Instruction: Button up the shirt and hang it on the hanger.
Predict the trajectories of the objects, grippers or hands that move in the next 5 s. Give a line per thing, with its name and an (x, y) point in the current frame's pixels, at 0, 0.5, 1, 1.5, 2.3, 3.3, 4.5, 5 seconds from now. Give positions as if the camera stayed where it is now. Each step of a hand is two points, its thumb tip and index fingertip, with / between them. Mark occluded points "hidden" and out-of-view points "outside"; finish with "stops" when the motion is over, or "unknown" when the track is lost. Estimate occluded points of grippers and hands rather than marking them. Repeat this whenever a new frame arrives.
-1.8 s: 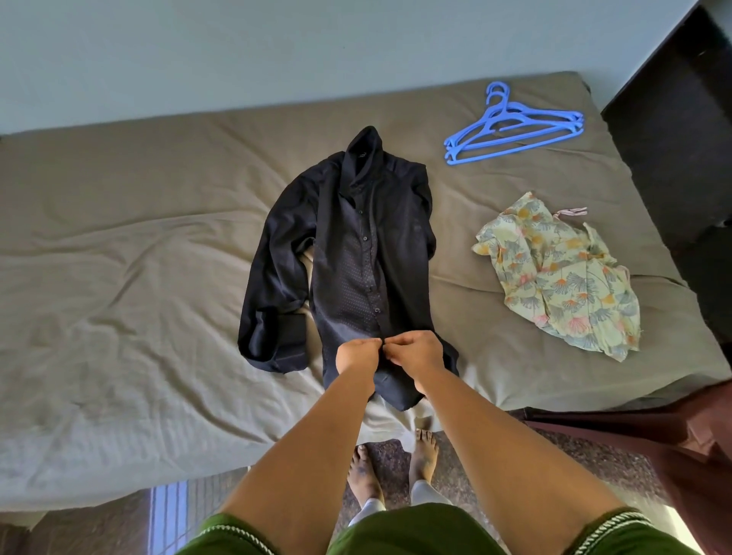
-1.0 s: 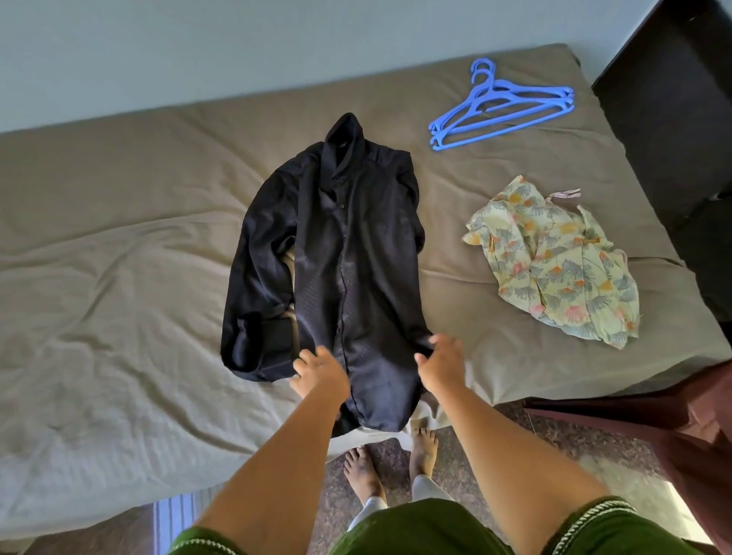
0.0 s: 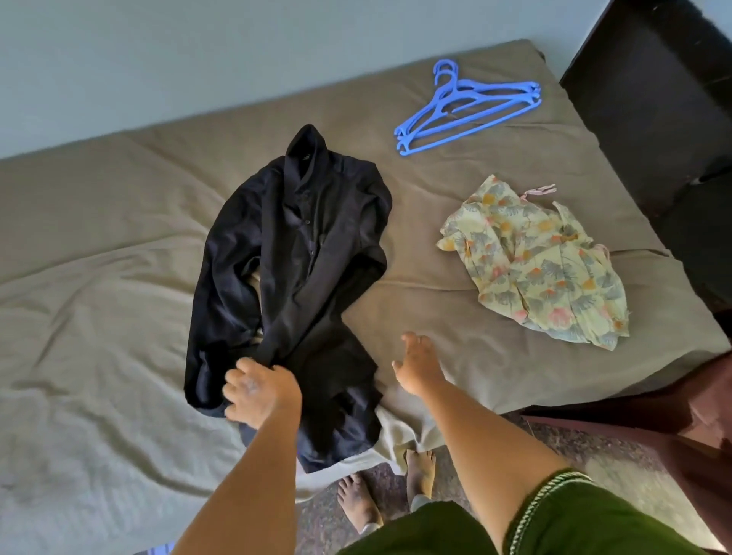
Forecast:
black button-up shirt: (309, 286) (299, 286) (298, 287) (262, 294) (239, 292) (229, 272) (254, 289) (248, 301)
left hand: (270, 372)/(248, 372) (339, 363)/(328, 329) (378, 325)/(379, 345) (344, 270)/(347, 258) (282, 98)/(276, 87) (226, 38)/(219, 36) (250, 81)/(251, 89) (248, 97)/(257, 113)
right hand: (395, 361)/(405, 339) (332, 303)/(337, 306) (415, 273)/(419, 293) (381, 246)/(414, 242) (322, 25)/(280, 78) (261, 51)/(253, 38) (272, 100)/(285, 77) (255, 129)/(252, 113)

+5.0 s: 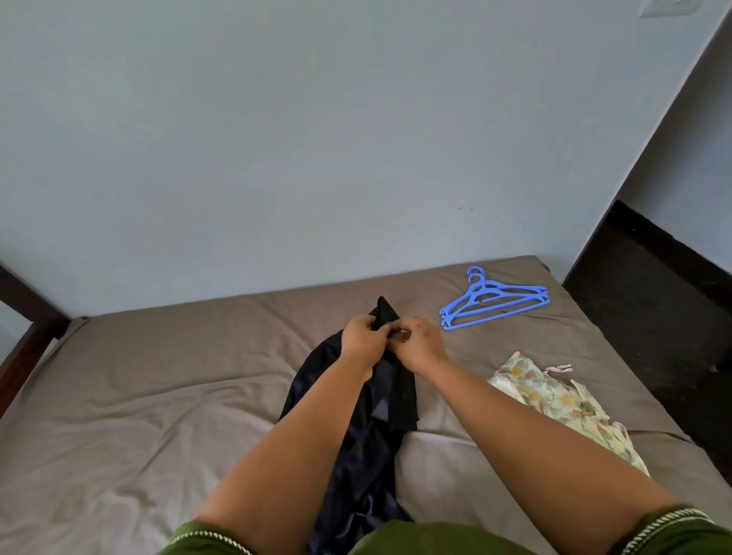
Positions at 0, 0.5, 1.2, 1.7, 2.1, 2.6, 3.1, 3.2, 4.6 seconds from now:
black button-up shirt: (368, 435) (344, 412) (355, 429) (341, 423) (349, 435) (355, 432) (355, 428) (357, 427) (373, 425)
left hand: (384, 321)/(385, 327) (352, 430)/(342, 422) (267, 522)/(268, 544) (229, 466)/(241, 466) (287, 392)/(293, 394) (286, 340)/(297, 345) (300, 331)/(289, 287) (304, 343)/(296, 291) (319, 341)/(323, 335)
right hand: (387, 338)/(385, 329) (384, 419)/(385, 386) (287, 510)/(274, 492) (271, 491)/(268, 457) (312, 364)/(310, 360) (302, 368)/(303, 340) (313, 328)/(308, 307) (314, 330)/(304, 300) (321, 335)/(321, 328)

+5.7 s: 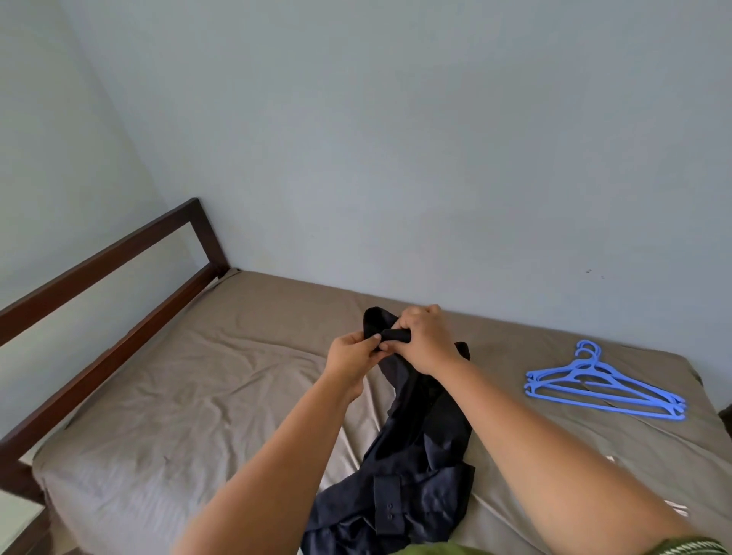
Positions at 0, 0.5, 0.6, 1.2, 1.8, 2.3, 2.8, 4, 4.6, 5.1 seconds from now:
black button-up shirt: (415, 441) (424, 451) (427, 452) stops
left hand: (380, 337)/(388, 341) (383, 362)/(392, 364) (387, 363)/(395, 366) (395, 368)/(401, 368) (402, 372)/(407, 374) (399, 378)/(395, 377) (406, 369)/(407, 375) (401, 375)/(402, 386) (387, 371)/(391, 375) (389, 376)/(394, 384)
right hand: (379, 341)/(390, 334) (393, 351)/(394, 350) (395, 352)/(398, 351) (404, 356)/(406, 354) (415, 366)/(415, 363) (404, 371)/(402, 376) (410, 361)/(412, 365) (413, 367)/(423, 379) (398, 373)/(405, 374) (406, 371)/(410, 377)

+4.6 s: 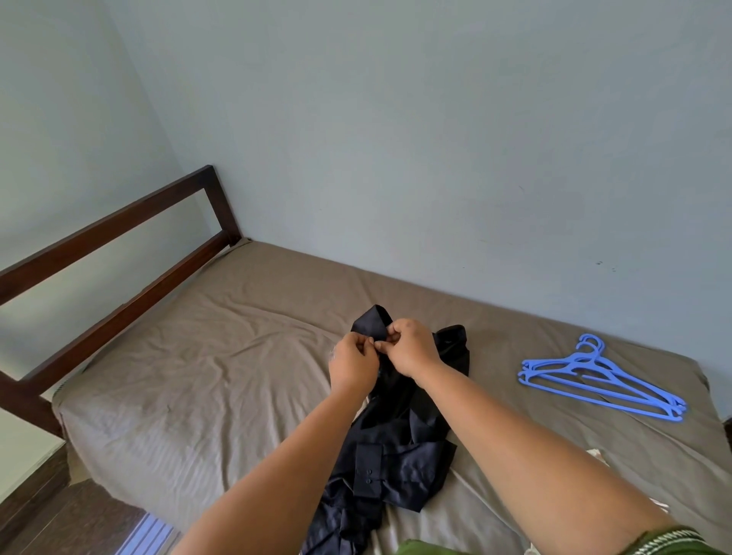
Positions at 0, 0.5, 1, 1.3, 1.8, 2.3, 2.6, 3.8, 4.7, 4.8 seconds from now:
black button-up shirt: (398, 421) (397, 422) (395, 420) (396, 422) (394, 421) (380, 430) (385, 453) (385, 453) (397, 429) (391, 425)
blue plastic hanger: (598, 377) (598, 377) (598, 377) (598, 377) (598, 377) (598, 377) (598, 377) (495, 346) (494, 307) (497, 288)
left hand: (367, 340)/(370, 344) (368, 344)/(372, 353) (373, 351)/(374, 359) (374, 352)/(372, 360) (378, 343)/(381, 345) (331, 398)/(333, 399) (340, 406)/(309, 384) (447, 335)/(455, 346) (437, 307)/(434, 313) (439, 314)/(432, 312)
right hand: (376, 342)/(383, 343) (383, 341)/(386, 346) (379, 346)/(389, 350) (377, 340)/(391, 348) (382, 329)/(391, 321) (376, 397)/(374, 378) (419, 404)/(417, 397) (452, 340)/(450, 342) (507, 289)/(515, 299) (510, 279)/(516, 284)

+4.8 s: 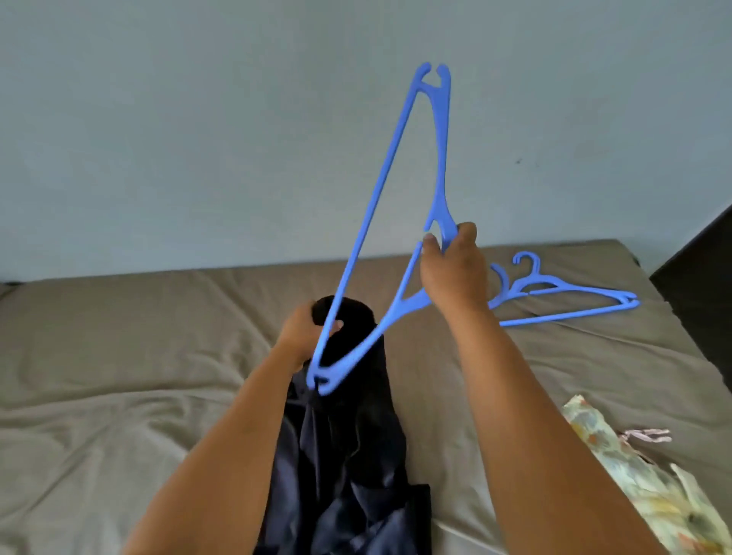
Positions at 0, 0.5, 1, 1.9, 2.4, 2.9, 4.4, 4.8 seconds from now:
black button-up shirt: (337, 452) (270, 440) (202, 459) (255, 400) (268, 372) (293, 301) (266, 305) (273, 318)
blue plastic hanger: (417, 252) (179, 159) hidden (52, 211) outside hidden hidden hidden
left hand: (342, 318)/(331, 317) (96, 174)/(141, 225) unknown
right hand: (435, 233)/(446, 237) (239, 140)/(282, 166) unknown

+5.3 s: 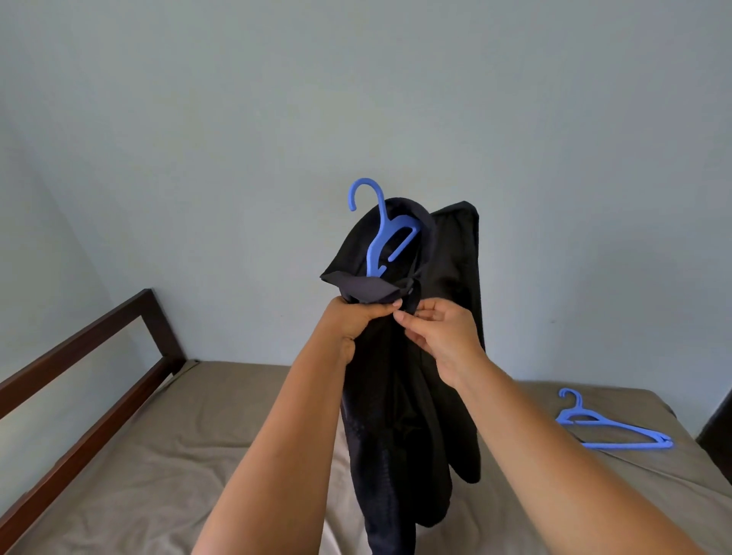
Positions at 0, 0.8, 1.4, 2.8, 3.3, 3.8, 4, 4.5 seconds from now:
black button-up shirt: (403, 395) (384, 411) (383, 411) (382, 410) (378, 425) (402, 424) (395, 419) (395, 427)
blue plastic hanger: (393, 243) (374, 257) (380, 252) (406, 272) (399, 278) (395, 289) (397, 280) (405, 288)
left hand: (405, 300)/(385, 296) (399, 304)/(385, 292) (395, 311)/(372, 294) (362, 318)/(359, 310) (340, 302)/(335, 279) (360, 315)/(346, 264) (393, 292)/(373, 253) (338, 209)/(317, 201)
right hand: (396, 314)/(407, 304) (397, 315)/(399, 311) (399, 317)/(393, 315) (445, 315)/(466, 289) (438, 291)/(436, 287) (431, 299)/(434, 302) (431, 296)/(438, 305) (434, 302)/(437, 308)

